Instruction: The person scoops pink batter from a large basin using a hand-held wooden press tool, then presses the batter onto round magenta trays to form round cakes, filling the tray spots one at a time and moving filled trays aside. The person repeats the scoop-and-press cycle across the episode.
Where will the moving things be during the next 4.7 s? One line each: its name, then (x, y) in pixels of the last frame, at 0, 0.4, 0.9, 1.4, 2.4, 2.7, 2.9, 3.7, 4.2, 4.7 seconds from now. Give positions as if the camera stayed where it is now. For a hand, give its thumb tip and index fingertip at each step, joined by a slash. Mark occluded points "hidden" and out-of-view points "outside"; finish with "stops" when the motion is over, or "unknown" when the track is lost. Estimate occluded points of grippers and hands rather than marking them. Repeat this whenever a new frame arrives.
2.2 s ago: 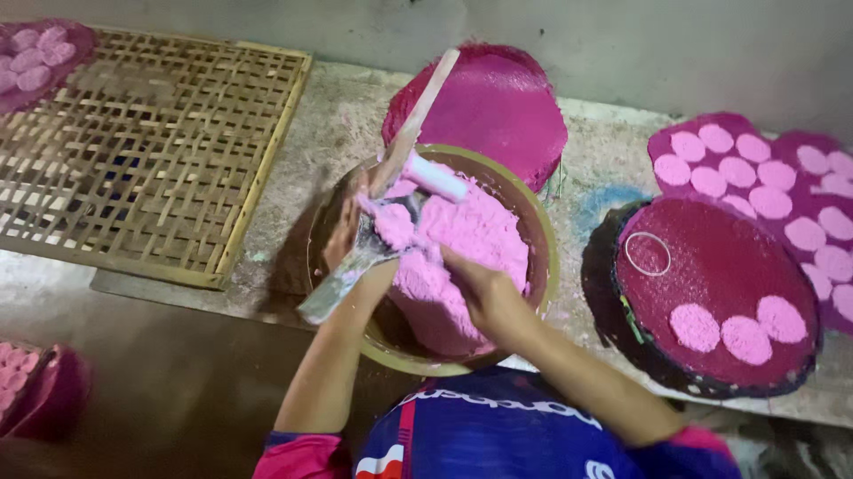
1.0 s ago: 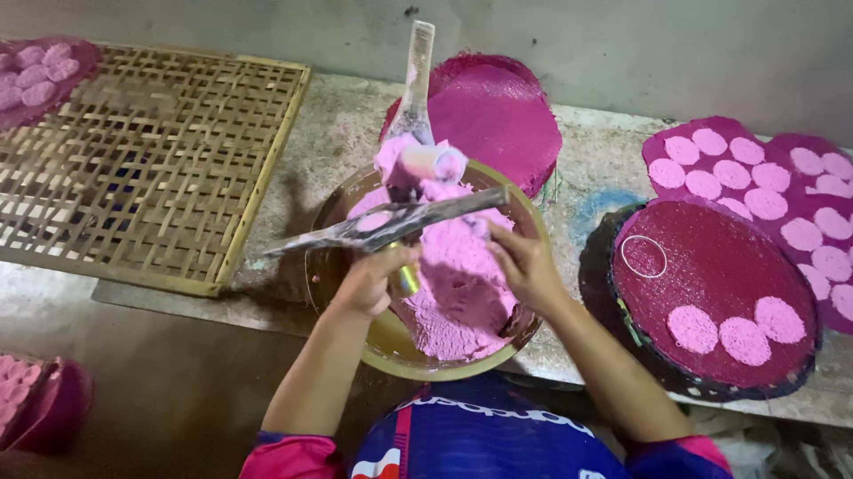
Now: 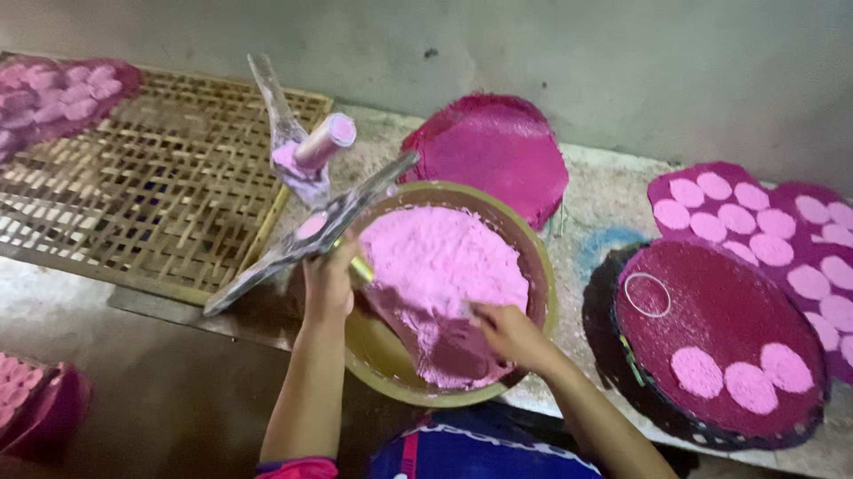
wooden hand press with brass barrel: (309, 193) (500, 305) (475, 375) (602, 339) outside outside outside (735, 371) (702, 334) (698, 335)
metal spoon: (453, 309) hidden hidden hidden (466, 351) stops
white ring mold: (648, 294) (648, 294) (648, 294) (648, 294) (621, 303) (624, 307) (631, 326) (673, 338) stops
left hand: (362, 238)/(358, 228) (469, 365)/(490, 336) (470, 410)/(492, 368) (552, 352)/(556, 299) (591, 324)/(601, 308) (609, 337)/(630, 320) (615, 360)/(637, 346) (652, 294)/(693, 262) (617, 262)/(622, 255) (604, 264)/(623, 264)
right hand: (475, 320)/(462, 293) (576, 252)/(521, 216) (516, 408)/(506, 366) (637, 466)/(600, 420) outside/(816, 409) (849, 474)/(794, 412) outside/(801, 422) (815, 404)/(740, 431) (764, 353)/(744, 406) (744, 351)/(756, 412)

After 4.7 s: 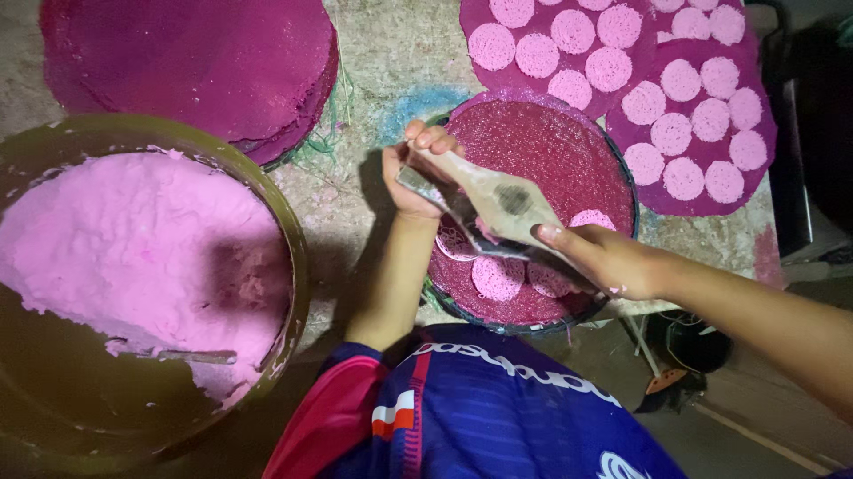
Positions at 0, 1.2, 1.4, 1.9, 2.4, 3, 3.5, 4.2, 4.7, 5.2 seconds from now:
wooden hand press with brass barrel: (500, 213) (487, 187) (486, 209) (653, 233) (669, 248) (640, 243) (522, 211) (579, 166) (490, 201) (489, 199)
white ring mold: (460, 236) (460, 236) (460, 236) (462, 227) (452, 181) (461, 217) (464, 227) stops
left hand: (392, 140)/(411, 137) (386, 103)/(408, 109) (362, 105)/(407, 103) (463, 262)/(457, 175) (408, 195)/(393, 158) (460, 251)/(462, 243) (377, 117)/(464, 102) (418, 166)/(414, 156) (355, 124)/(394, 139) (374, 135)/(400, 153)
right hand: (539, 228)/(558, 278) (527, 214)/(536, 241) (529, 250)/(514, 250) (692, 303)/(612, 254) (696, 322)/(625, 264) (672, 315)/(603, 263) (570, 222)/(566, 273) (639, 193)/(593, 198) (533, 214)/(560, 259) (525, 221)/(548, 239)

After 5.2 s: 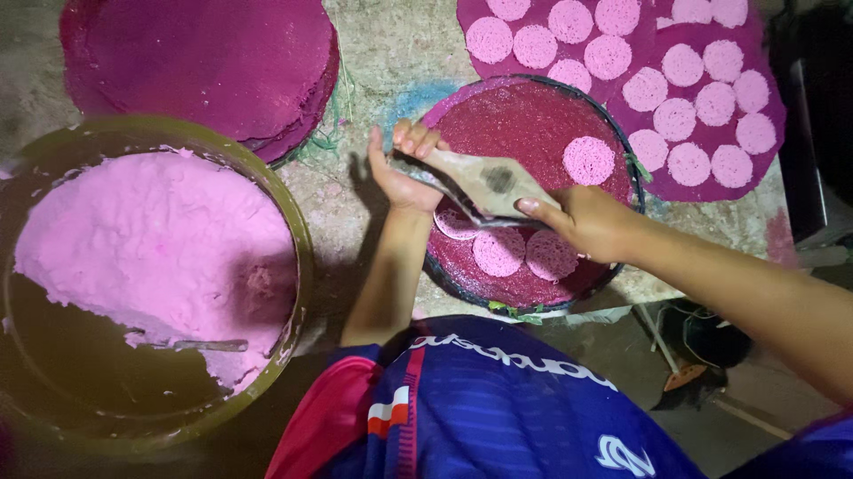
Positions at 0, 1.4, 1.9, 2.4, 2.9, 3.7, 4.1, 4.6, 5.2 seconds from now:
wooden hand press with brass barrel: (486, 186) (467, 175) (654, 198) (538, 285) (535, 397) (87, 292) (63, 275) (59, 281) (42, 299)
metal spoon: (197, 345) (197, 345) (197, 345) (197, 345) (197, 345) (197, 345) (196, 302) (189, 301) (217, 362)
white ring mold: (458, 214) (458, 214) (455, 206) (460, 132) stops
left hand: (371, 127)/(397, 143) (346, 104)/(393, 105) (448, 236)/(448, 158) (538, 327)/(577, 258) (471, 399)/(490, 372) (112, 346)/(124, 338) (117, 302)/(107, 293) (108, 302)/(99, 291) (82, 304)/(1, 285)
right hand: (522, 205)/(547, 225) (508, 207)/(497, 186) (675, 252)/(622, 245) (597, 333)/(626, 288) (600, 423)/(603, 386) (192, 284)/(143, 243) (246, 288)/(247, 269) (236, 286)/(247, 270) (278, 334)/(256, 325)

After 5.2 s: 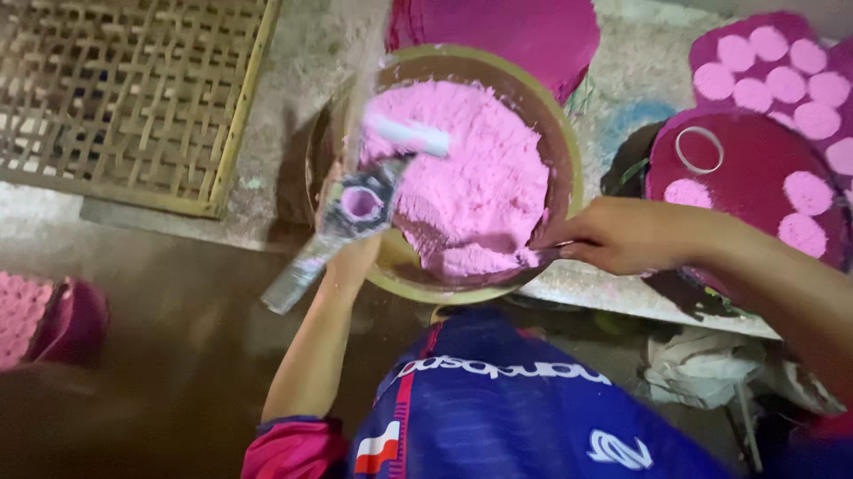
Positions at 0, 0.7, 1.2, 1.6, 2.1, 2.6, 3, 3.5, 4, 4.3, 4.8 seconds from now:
wooden hand press with brass barrel: (365, 180) (415, 187) (402, 176) (427, 189) (419, 180) (370, 133) (361, 106) (511, 219) (485, 344) (584, 311) (815, 275)
metal spoon: (526, 255) (490, 206) (473, 169) (467, 203) (463, 197) (443, 210) (441, 213) (437, 237) (433, 262) stops
round black-rimmed tray with magenta mesh: (749, 206) (749, 206) (749, 206) (749, 206) (749, 206) (749, 206) (749, 206) (749, 206) (749, 206) (749, 206) (718, 229)
left hand: (382, 195)/(353, 158) (428, 188)/(423, 163) (412, 183)/(401, 157) (420, 190)/(422, 178) (421, 198)/(419, 174) (393, 146)/(381, 113) (325, 113)/(324, 93) (478, 279)/(501, 248) (492, 329)/(493, 302) (539, 320)/(550, 278) (630, 161)/(601, 123)
right hand: (561, 255)/(528, 248) (559, 227)/(554, 211) (574, 192)/(555, 176) (498, 224)/(494, 212) (510, 229)/(498, 206) (472, 235)/(461, 206) (465, 238)/(450, 213) (624, 167)/(550, 99) (539, 394)/(533, 391) (725, 404)/(729, 240) (820, 395)/(818, 315)

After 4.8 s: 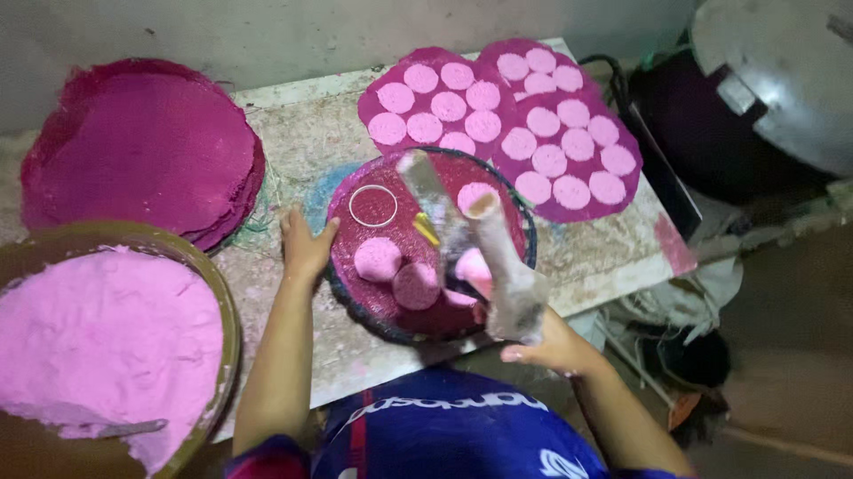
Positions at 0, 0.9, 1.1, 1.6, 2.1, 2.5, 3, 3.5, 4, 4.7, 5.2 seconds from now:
wooden hand press with brass barrel: (480, 259) (493, 255) (494, 259) (412, 288) (393, 234) (384, 240) (368, 233) (383, 226) (394, 229) (588, 241) (532, 252)
white ring mold: (373, 205) (371, 253) (380, 261) (368, 256) (368, 256) (368, 256) (368, 256) (368, 256) (368, 256) (428, 246) (434, 251)
left hand: (337, 219)/(297, 198) (381, 298)/(380, 269) (390, 299)/(390, 279) (295, 230)/(344, 192) (294, 206)/(302, 188) (301, 216)/(306, 203) (276, 197)/(285, 190) (299, 192)/(308, 182) (335, 217)/(330, 198) (428, 282)/(429, 211) (428, 212)/(446, 196)
right hand: (508, 358)/(505, 284) (496, 332)/(478, 286) (497, 337)/(481, 286) (471, 283)/(449, 335) (432, 226)/(454, 270) (413, 237)/(457, 287) (399, 240)/(430, 276) (414, 227)/(445, 263) (441, 246)/(433, 261) (625, 287)/(573, 275) (567, 276)/(533, 293)

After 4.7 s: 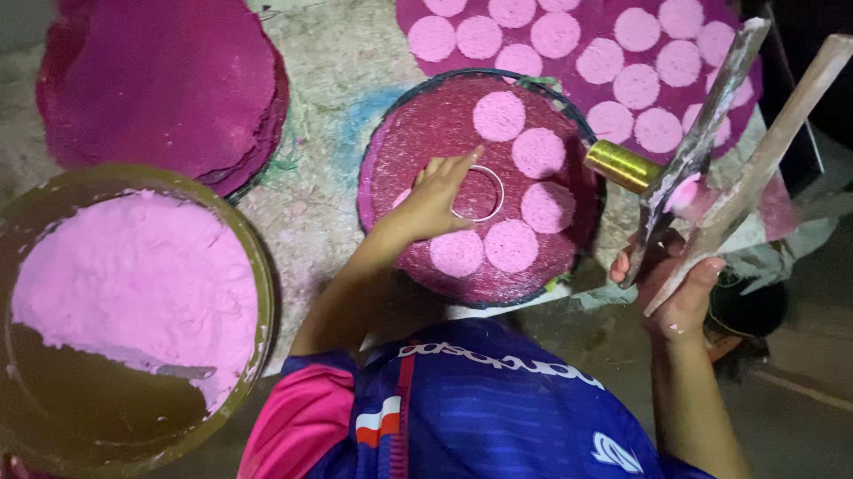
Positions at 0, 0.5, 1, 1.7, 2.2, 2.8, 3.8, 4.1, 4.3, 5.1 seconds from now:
wooden hand press with brass barrel: (686, 200) (604, 206) (490, 180) (482, 170) (493, 163) (526, 151) (486, 263) (407, 403) outside (107, 290)
metal spoon: (176, 370) (176, 370) (176, 370) (176, 370) (176, 370) (176, 370) (176, 370) (176, 370) (176, 370) (173, 335)
left hand: (470, 229)/(477, 145) (478, 154)/(501, 128) (359, 109)/(397, 127) (364, 98)/(395, 119) (388, 96)/(410, 115) (459, 182)/(451, 135) (509, 319)/(539, 237) (402, 400)/(415, 374) (274, 478)/(298, 449) (131, 344)/(149, 339)
right hand: (731, 270)/(653, 238) (648, 243)/(596, 253) (526, 192)/(549, 232) (515, 187)/(526, 201) (532, 174)/(541, 193) (580, 198)/(551, 188) (557, 309)/(572, 245) (490, 451)/(459, 347) outside/(373, 453) (179, 282)/(135, 244)

